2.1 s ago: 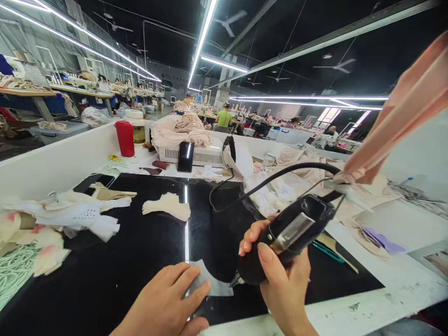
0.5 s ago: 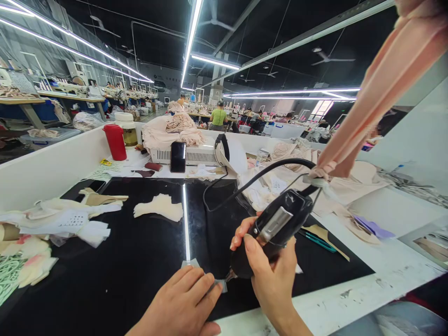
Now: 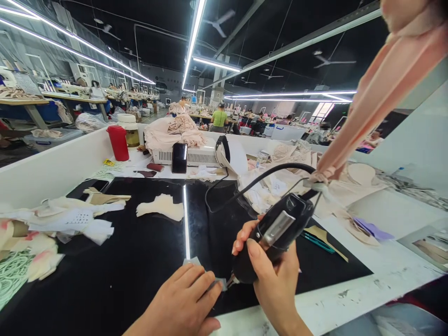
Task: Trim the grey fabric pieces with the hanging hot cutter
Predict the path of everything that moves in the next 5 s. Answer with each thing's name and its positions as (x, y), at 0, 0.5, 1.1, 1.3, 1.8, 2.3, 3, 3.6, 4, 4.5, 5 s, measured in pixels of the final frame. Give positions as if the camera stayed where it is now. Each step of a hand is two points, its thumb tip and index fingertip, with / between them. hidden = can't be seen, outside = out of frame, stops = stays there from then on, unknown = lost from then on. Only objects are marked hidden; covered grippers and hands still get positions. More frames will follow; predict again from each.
black hot cutter: (273, 235) (246, 238) (201, 235) (195, 236) (199, 242) (218, 234) (224, 219) (224, 227) (217, 238) (231, 229) (239, 222)
translucent grey fabric piece: (200, 271) (188, 280) (182, 291) (175, 294) (173, 298) (185, 289) (194, 282) (190, 287) (183, 291) (187, 280) (175, 277)
left hand: (223, 322)/(221, 287) (155, 307)/(167, 283) (150, 308)/(158, 296) (142, 293)/(155, 291) (143, 292)/(154, 291) (143, 306)/(159, 316) (178, 320)/(191, 273) outside/(193, 270) outside/(195, 268) (177, 329)/(185, 292) (153, 249)/(159, 258)
right hand: (249, 234)/(258, 225) (218, 245)/(230, 224) (173, 243)/(192, 223) (169, 245)/(186, 226) (168, 251)/(186, 229) (188, 245)/(208, 217) (197, 225)/(214, 206) (198, 235)/(212, 214) (194, 249)/(207, 221) (205, 236)/(219, 213) (216, 225)/(229, 209)

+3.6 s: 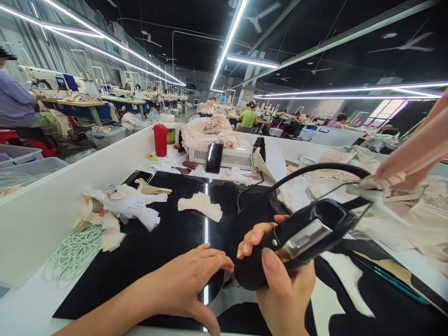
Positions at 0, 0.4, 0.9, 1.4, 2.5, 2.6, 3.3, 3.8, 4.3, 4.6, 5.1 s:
black hot cutter: (297, 241) (294, 254) (311, 246) (317, 240) (311, 242) (312, 242) (322, 249) (320, 248) (320, 258) (336, 273) (335, 276)
translucent grey fabric piece: (234, 293) (227, 296) (231, 285) (217, 277) (223, 276) (224, 277) (228, 276) stops
left hand: outside/(236, 275) outside/(238, 274) (223, 334)/(230, 297) (195, 244)/(201, 255) (217, 310)/(227, 270) (218, 314)/(230, 274) (218, 320)/(238, 284) (218, 320)/(240, 285) (219, 321)/(243, 283) (223, 327)/(242, 283) (225, 332)/(241, 279)
right hand: (262, 243)/(276, 222) (263, 260)/(273, 230) (274, 247)/(288, 224) (284, 237)/(297, 221) (273, 244)/(290, 223) (274, 245)/(291, 223) (283, 249)/(300, 229) (279, 247)/(297, 228) (282, 253)/(294, 234) (295, 274)/(303, 243) (293, 276)/(302, 248)

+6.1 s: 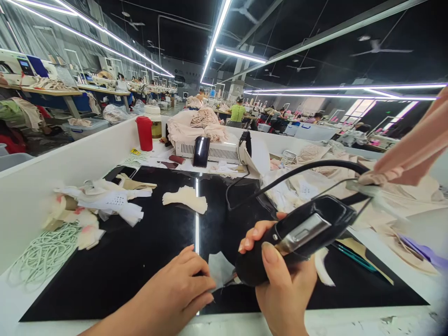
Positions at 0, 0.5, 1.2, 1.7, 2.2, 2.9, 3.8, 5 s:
black hot cutter: (295, 238) (300, 241) (301, 263) (303, 252) (300, 265) (314, 228) (310, 222) (324, 208)
translucent grey fabric piece: (221, 269) (223, 268) (221, 268) (222, 268) (221, 268) (222, 270) (224, 268) (198, 250)
left hand: (204, 295)/(216, 297) (205, 305)/(220, 288) (204, 312)/(224, 287) (202, 312)/(223, 288) (204, 311)/(224, 285) (216, 317)/(233, 283) (214, 318)/(232, 284) (192, 243)/(193, 241)
right hand: (263, 238)/(279, 220) (267, 237)/(282, 219) (271, 270)/(278, 235) (264, 253)/(280, 230) (268, 267)/(279, 236) (280, 224)/(295, 213) (280, 215)/(294, 211) (210, 239)/(210, 244)

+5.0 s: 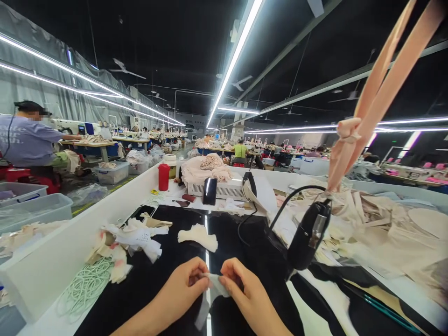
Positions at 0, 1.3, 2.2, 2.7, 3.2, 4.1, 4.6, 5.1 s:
translucent grey fabric piece: (212, 289) (198, 238) hidden hidden hidden hidden hidden hidden
translucent grey fabric piece: hidden (302, 311) (307, 319) (305, 318) (306, 320) (309, 294) outside outside
left hand: (207, 281)/(207, 280) (203, 258)/(204, 264) outside outside outside outside (285, 320)/(298, 328) (257, 322)/(252, 321)
right hand: (223, 277)/(224, 283) (292, 321)/(288, 321) outside outside outside (326, 262)/(320, 264) (366, 316)/(336, 321) (282, 335)/(268, 320)

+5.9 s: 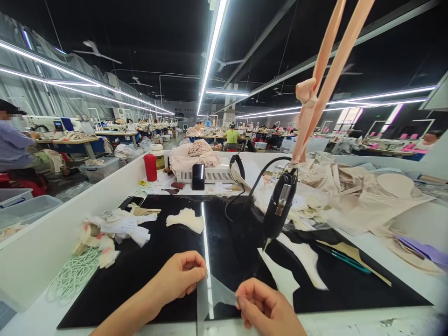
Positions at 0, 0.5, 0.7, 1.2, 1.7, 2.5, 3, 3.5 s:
translucent grey fabric piece: (212, 294) (203, 290) (204, 282) (205, 277) stops
translucent pale fabric piece: (305, 256) (305, 256) (305, 256) (305, 256) (285, 241) stops
left hand: (210, 273)/(203, 276) (202, 268)/(201, 272) (202, 256)/(205, 255) (197, 252)/(198, 251) stops
right hand: (234, 295)/(237, 306) (232, 295)/(234, 308) (234, 290)/(233, 293) (299, 256)/(299, 255) (287, 251)/(291, 249) (287, 253)/(289, 246) (288, 252)/(291, 245) (286, 246)/(288, 240)

